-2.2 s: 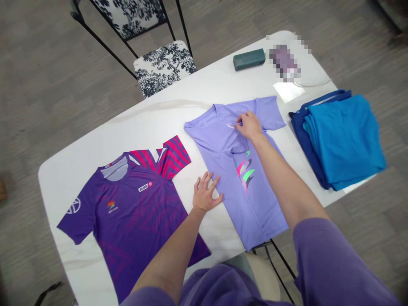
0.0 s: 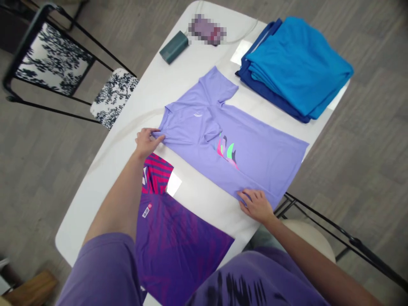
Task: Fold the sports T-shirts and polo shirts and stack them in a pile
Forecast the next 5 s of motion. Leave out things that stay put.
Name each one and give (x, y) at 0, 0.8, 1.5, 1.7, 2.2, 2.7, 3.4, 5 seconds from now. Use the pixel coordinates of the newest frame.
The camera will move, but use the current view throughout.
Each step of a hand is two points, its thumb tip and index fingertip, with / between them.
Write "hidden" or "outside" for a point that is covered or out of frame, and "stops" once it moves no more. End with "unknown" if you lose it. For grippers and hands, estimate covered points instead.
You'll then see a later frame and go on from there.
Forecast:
lavender T-shirt: (228, 151) (231, 148) (241, 146) (242, 148) (242, 154) (231, 161) (228, 160) (226, 157)
left hand: (163, 137)/(157, 132) (215, 130)/(204, 112) (231, 76)/(220, 76) (224, 75)/(219, 78) (173, 110)/(170, 117) (175, 135)/(165, 128) (188, 158)/(187, 156) unknown
right hand: (242, 202)/(237, 194) (242, 206)/(238, 193) (315, 148)/(317, 140) (311, 143)/(311, 145) (303, 184)/(302, 181) (281, 195)/(278, 192) (245, 183)/(249, 174) (246, 181)/(247, 163)

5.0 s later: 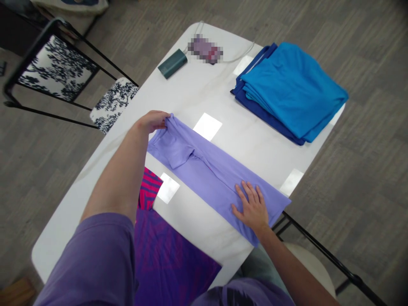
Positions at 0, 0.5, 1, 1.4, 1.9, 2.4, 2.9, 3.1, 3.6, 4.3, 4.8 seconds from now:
lavender T-shirt: (215, 177) (215, 174) (212, 170) (213, 173) (217, 174) (221, 188) (219, 200) (208, 182) (211, 172) (204, 179) (316, 190)
right hand: (235, 204)/(237, 186) (235, 204)/(237, 185) (234, 206)/(237, 188) (238, 212)/(241, 190) (298, 212)/(301, 209) (322, 255)/(307, 234) (337, 288)/(312, 239) (196, 160)/(197, 137) (191, 150)/(194, 140) (206, 171)/(211, 156) unknown

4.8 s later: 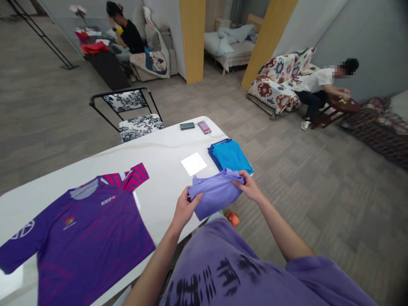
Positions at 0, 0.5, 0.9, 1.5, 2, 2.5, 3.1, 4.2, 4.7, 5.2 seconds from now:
lavender T-shirt: (215, 192) (231, 157) (233, 159) (232, 157) stops
purple jersey with pink-striped sleeve: (92, 242) (92, 242) (92, 242) (92, 242) (102, 236) (123, 223) (161, 195) (165, 199) (157, 200) (159, 201)
left hand: (201, 194)/(197, 192) (219, 146)/(214, 148) (201, 185)/(196, 186) (143, 248)/(142, 251) (134, 236)/(132, 224) (157, 224)/(150, 211) (198, 190)/(187, 182) (106, 199)/(101, 191) (130, 183)/(131, 175) (187, 153)/(190, 149)
right hand: (233, 181)/(236, 177) (239, 137)/(241, 133) (230, 149)/(229, 145) (216, 154)/(214, 145) (118, 185)/(118, 177) (137, 180)/(141, 164) (173, 154)/(179, 144) (172, 222)/(184, 205) (177, 205)/(185, 195) (183, 200)/(188, 189)

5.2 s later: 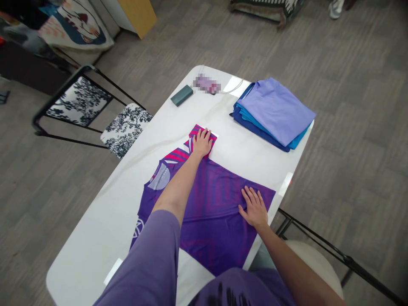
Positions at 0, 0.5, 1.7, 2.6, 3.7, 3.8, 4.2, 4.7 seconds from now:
purple jersey with pink-striped sleeve: (205, 208) (208, 204) (200, 215) (205, 212) (219, 200) (219, 198) (211, 196) (199, 201)
left hand: (211, 139)/(211, 130) (220, 141)/(213, 126) (133, 260)/(121, 263) (138, 260)/(135, 257) (187, 159)/(186, 162) (186, 168)/(184, 167) (192, 223)/(181, 213) (191, 224)/(177, 212)
right hand: (242, 204)/(243, 189) (242, 205)/(243, 189) (236, 235)/(241, 225) (231, 305)/(229, 303) (260, 250)/(254, 245) (259, 249)/(255, 244) (217, 228)/(210, 221) (174, 186)/(175, 167)

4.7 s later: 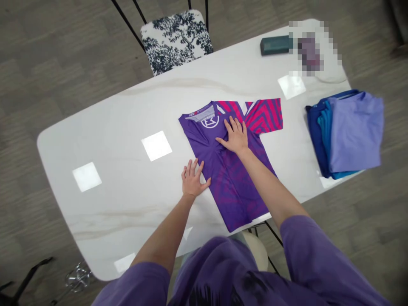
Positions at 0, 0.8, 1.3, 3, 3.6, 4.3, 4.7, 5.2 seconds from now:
purple jersey with pink-striped sleeve: (231, 166) (235, 161) (249, 177) (229, 173) (228, 174) (239, 177) (243, 186) (251, 218)
left hand: (209, 179)/(204, 161) (213, 182)/(206, 164) (268, 131)/(262, 133) (201, 139)/(197, 142) (236, 136)/(234, 123) (233, 187)/(218, 181) (248, 243)/(246, 246) (258, 283)/(249, 273)
right hand: (217, 137)/(226, 120) (221, 220)/(219, 208) (298, 219)/(297, 214) (263, 226)/(261, 223) (249, 198)/(249, 185) (256, 201)/(256, 184) (282, 220)/(283, 216) (300, 266)/(296, 248)

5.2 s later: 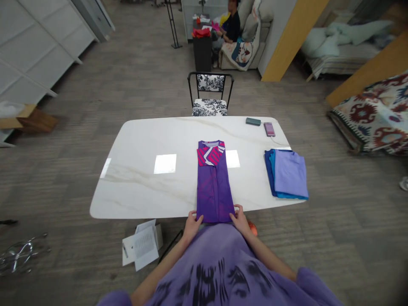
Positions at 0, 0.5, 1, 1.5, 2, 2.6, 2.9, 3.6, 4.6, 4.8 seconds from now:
purple jersey with pink-striped sleeve: (214, 183) (214, 161) (213, 158) (213, 159) (225, 170) (311, 182) (297, 168) (289, 164) stops
right hand: (231, 213)/(233, 208) (230, 145)/(231, 147) (222, 150)/(222, 145) (221, 149)/(222, 148) (245, 171)/(246, 169) (340, 171)/(339, 169) (309, 159)/(314, 154) (284, 128)/(282, 130) (276, 127)/(274, 126) (275, 126)/(274, 126)

